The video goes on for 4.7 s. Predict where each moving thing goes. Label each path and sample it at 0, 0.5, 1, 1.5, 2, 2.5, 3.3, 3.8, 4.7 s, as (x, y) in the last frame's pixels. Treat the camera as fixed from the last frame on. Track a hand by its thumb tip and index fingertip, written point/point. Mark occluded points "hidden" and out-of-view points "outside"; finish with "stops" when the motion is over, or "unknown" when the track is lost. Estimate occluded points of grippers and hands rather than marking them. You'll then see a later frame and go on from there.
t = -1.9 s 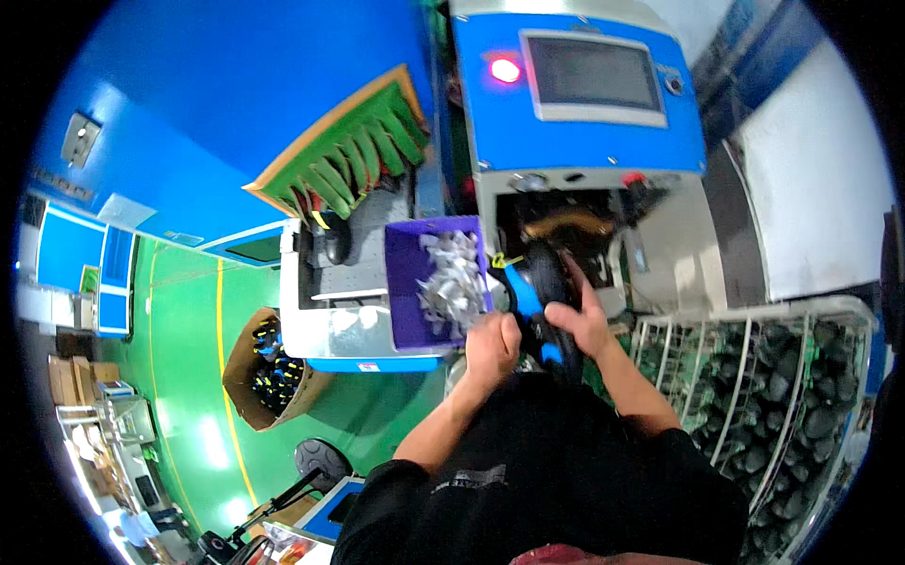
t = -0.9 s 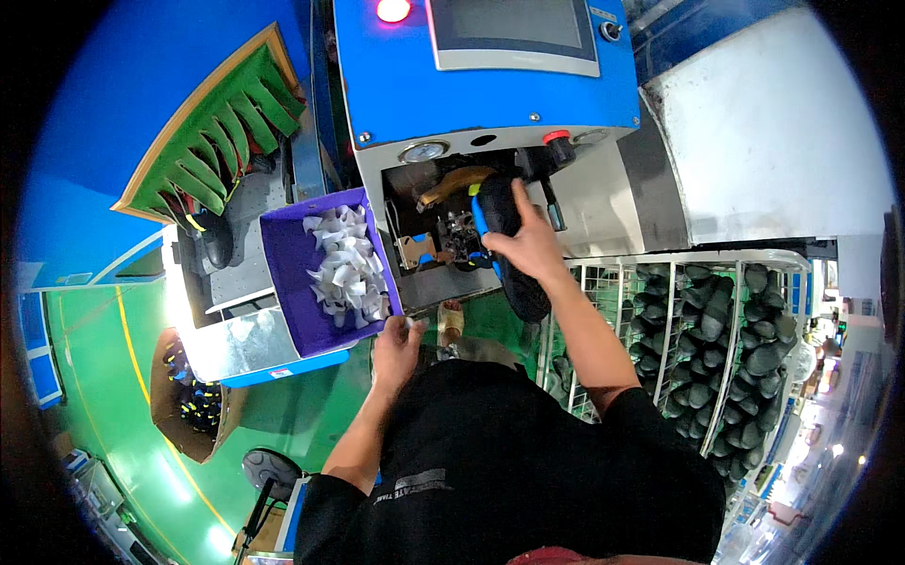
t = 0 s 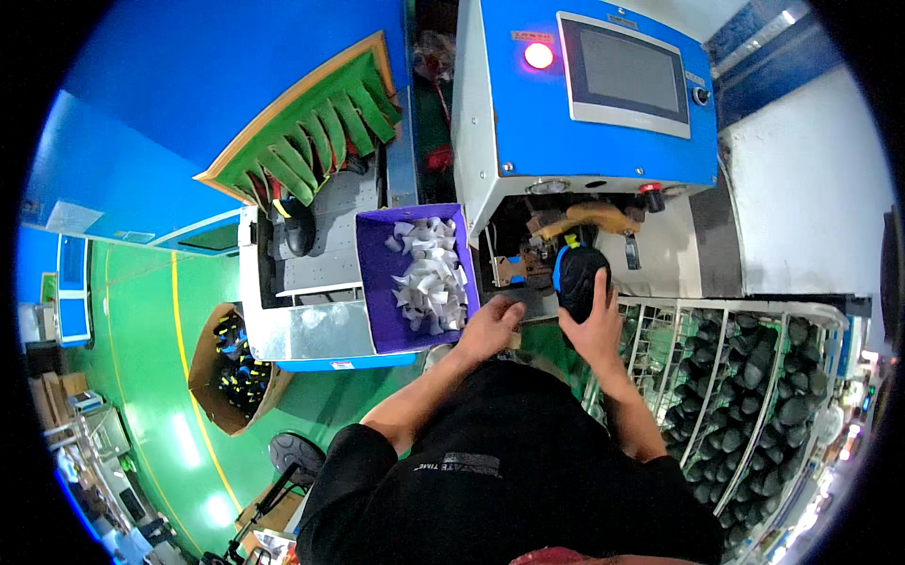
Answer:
black and blue shoe: (577, 280) (558, 391) (513, 376) (587, 389) (595, 395) (568, 392) (295, 333) (287, 335) (287, 335)
black and blue shoe: (298, 226) (298, 226) (298, 226) (298, 226) (298, 226) (298, 226) (298, 226) (289, 215) (498, 332)
green plastic shoe last: hidden (575, 290) (615, 359) (648, 430) (635, 488) hidden hidden hidden hidden
left hand: (519, 305)/(515, 306) (552, 354)/(554, 377) (517, 373)/(494, 358) (599, 409)/(579, 393) (615, 409)/(595, 392) (591, 405)/(569, 386) (317, 363)/(307, 360) (309, 217)/(286, 212) (469, 361)/(459, 326)
right hand: (565, 306)/(604, 262) (596, 350)/(607, 328) (618, 386)/(599, 399) (646, 466)/(639, 435) (628, 483)/(636, 498) (646, 470)/(646, 474) (585, 230)/(593, 200) (534, 197)/(564, 149) (513, 317)/(483, 299)

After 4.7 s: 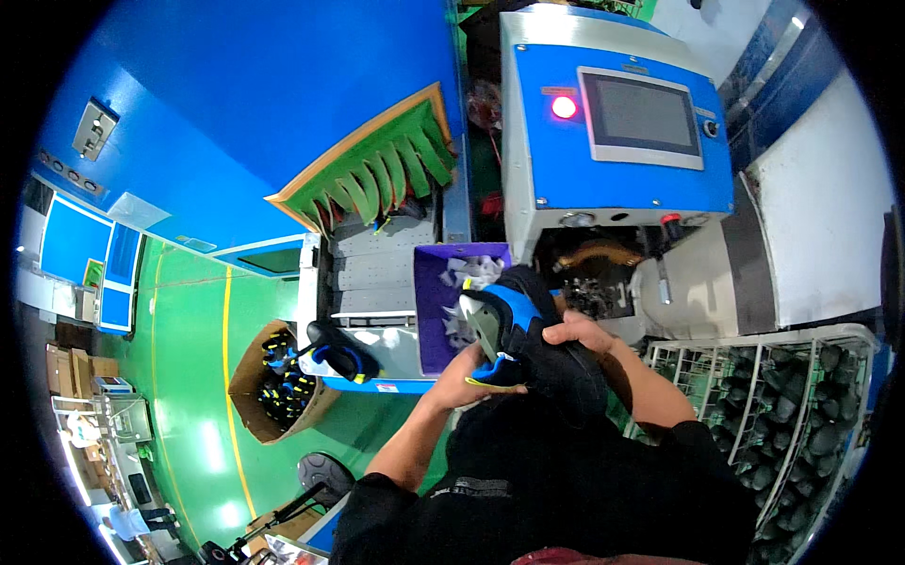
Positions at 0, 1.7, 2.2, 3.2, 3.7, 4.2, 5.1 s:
black and blue shoe: (534, 343) (612, 299) (598, 388) (615, 430) (659, 457) (650, 447) (642, 428)
green plastic shoe last: (484, 322) hidden (608, 310) (679, 435) (684, 487) (684, 477) (614, 464)
left hand: (509, 379)/(503, 349) (499, 328)/(490, 326) (585, 354)/(594, 382) (602, 434)/(583, 419) (647, 460)/(636, 434) (645, 448)/(631, 421) (632, 429)/(620, 415)
right hand: (550, 337)/(526, 323) (602, 301)/(621, 262) (601, 411)/(613, 380) (657, 462)/(668, 437) (668, 502)/(671, 502) (668, 517)/(666, 487) (608, 465)/(620, 459)

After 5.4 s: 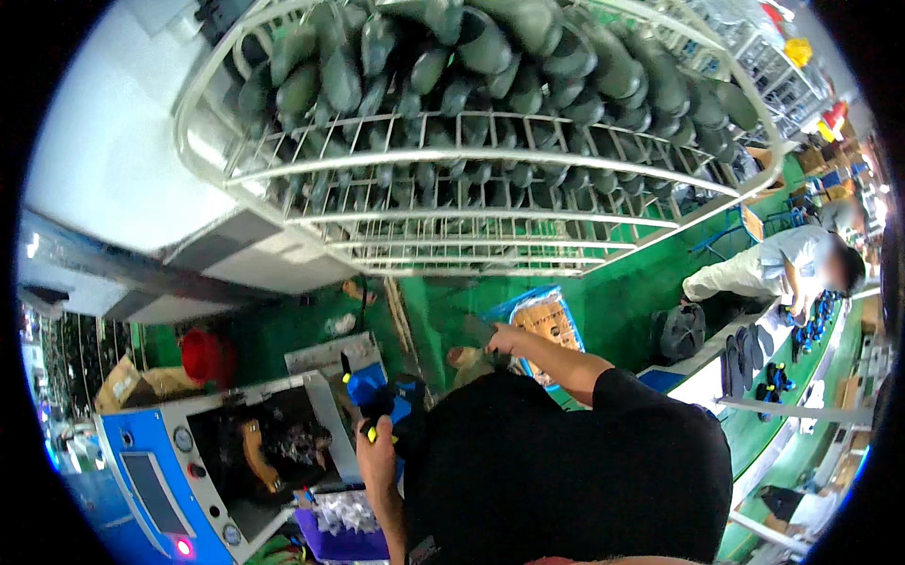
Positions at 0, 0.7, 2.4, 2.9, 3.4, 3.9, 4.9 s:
black and blue shoe: (385, 404) (419, 458) (431, 454) outside (400, 562) stops
black and blue shoe: (320, 555) (320, 555) (320, 555) (320, 555) (320, 555) (336, 544) (299, 532)
green plastic shoe last: (486, 339) (447, 280) hidden hidden hidden hidden hidden
left hand: (384, 419)/(379, 422) (410, 464)/(414, 474) (443, 464)/(448, 471) outside outside/(398, 563) (335, 526)/(348, 546) (331, 536)/(343, 536)
right hand: (487, 353)/(484, 338) (460, 300)/(462, 271) (391, 277)/(398, 281) (362, 383)/(362, 383) (220, 534)/(202, 526) (231, 536)/(207, 526) (312, 529)/(267, 502)

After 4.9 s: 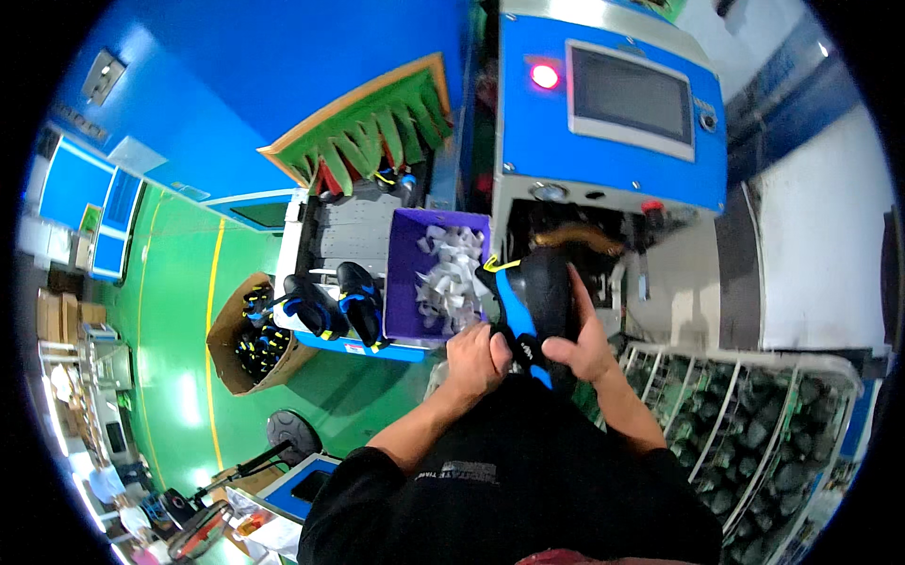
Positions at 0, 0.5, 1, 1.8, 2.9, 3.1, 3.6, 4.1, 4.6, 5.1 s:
black and blue shoe: (361, 304) (361, 304) (361, 304) (361, 304) (361, 304) (361, 304) (361, 304) (361, 304) (364, 307) (372, 398)
black and blue shoe: (537, 318) (587, 360) (597, 298) (589, 282) (513, 370) (544, 389) (546, 403) (449, 392) (374, 378) (374, 378)
green plastic shoe last: (489, 291) (558, 344) hidden hidden (591, 380) (589, 413) (643, 398) hidden hidden hidden
white paper strip: hidden (544, 325) (502, 317) hidden hidden hidden hidden hidden hidden hidden
left hand: (498, 333)/(489, 342) (557, 327)/(547, 335) (509, 323)/(488, 325) (492, 300)/(486, 301) (507, 344)/(506, 338) (536, 373)/(534, 361) (530, 400)/(526, 378) (414, 398)/(411, 375) (373, 355)/(366, 337) (386, 442)/(375, 429)
right hand: (544, 345)/(566, 266) (609, 366)/(595, 329) (582, 292)/(629, 253) (578, 284)/(624, 246) (602, 405)/(596, 384) (587, 422)/(593, 424) (639, 394)/(650, 401) (593, 399)/(593, 404) (585, 390)/(585, 388) (553, 372)/(554, 358)

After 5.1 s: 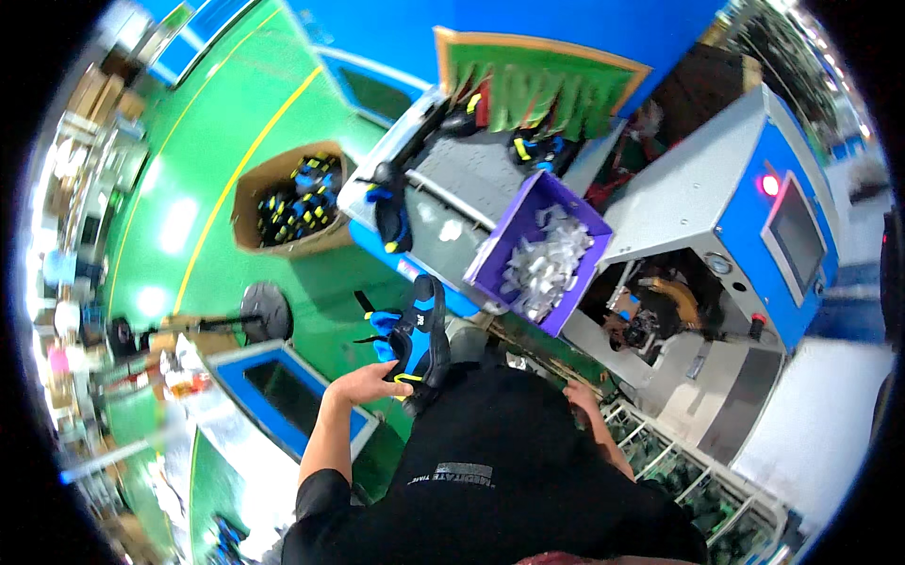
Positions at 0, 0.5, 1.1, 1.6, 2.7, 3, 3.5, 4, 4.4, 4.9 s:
black and blue shoe: (417, 336) (266, 473) hidden hidden hidden hidden hidden hidden hidden hidden
black and blue shoe: (534, 148) (534, 148) (534, 148) (527, 156) (641, 355) (647, 393) (638, 392) (659, 330) (669, 327) (631, 389)
green plastic shoe last: hidden hidden hidden hidden (607, 313) (643, 349) (608, 362) (625, 353) (638, 346) (653, 338)
white paper strip: hidden hidden hidden hidden hidden hidden (604, 360) (579, 325) (548, 265) hidden
left hand: (407, 386)/(394, 365) (285, 493)/(272, 491) (481, 204)/(477, 203) (526, 156)/(512, 156) (625, 358)/(597, 348) (620, 318)/(607, 338) (608, 365)/(597, 347) (581, 329)/(563, 326) (552, 274)/(541, 259) (621, 363)/(607, 388)
right hand: (561, 392)/(567, 379) (586, 347)/(586, 333) (701, 254)/(719, 241) (704, 265)/(731, 243) (645, 352)/(664, 325) (683, 380)/(667, 357) (636, 404)/(654, 370) (640, 343)/(675, 315) (647, 337)/(679, 314) (603, 408)/(643, 386)

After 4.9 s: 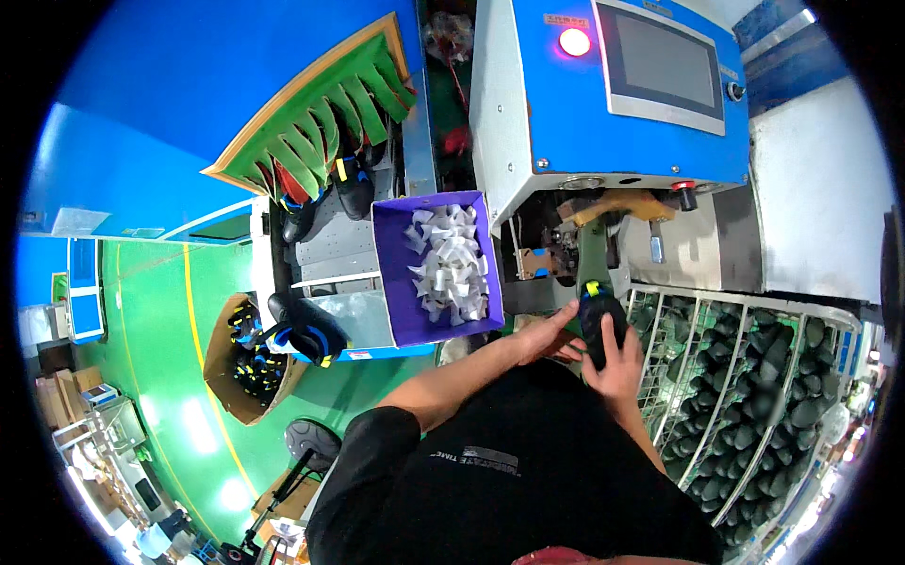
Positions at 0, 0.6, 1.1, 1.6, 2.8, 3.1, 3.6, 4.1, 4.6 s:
black and blue shoe: (601, 325) (510, 351) (529, 378) (556, 378) (355, 316) stops
black and blue shoe: (297, 219) hidden hidden hidden (306, 217) (311, 217) (518, 305) (604, 338) (630, 283)
green plastic shoe last: (593, 254) (571, 317) (583, 382) hidden hidden hidden hidden hidden hidden
green plastic shoe last: hidden hidden hidden hidden hidden hidden (477, 275) (565, 323) hidden
left hand: (576, 304)/(584, 328) (495, 319)/(486, 326) (523, 371)/(501, 367) (530, 379)/(519, 371) (320, 209)/(302, 206) (322, 218)/(308, 224) (508, 347)/(486, 289) (560, 345)/(555, 356) (541, 310)/(526, 302)
right hand: (588, 357)/(608, 318) (579, 341)/(581, 314) (590, 375)/(584, 376) (591, 368)/(592, 362) (563, 178)/(611, 146) (578, 196)/(606, 150) (530, 313)/(513, 283) (608, 344)/(600, 296) (622, 284)/(645, 242)

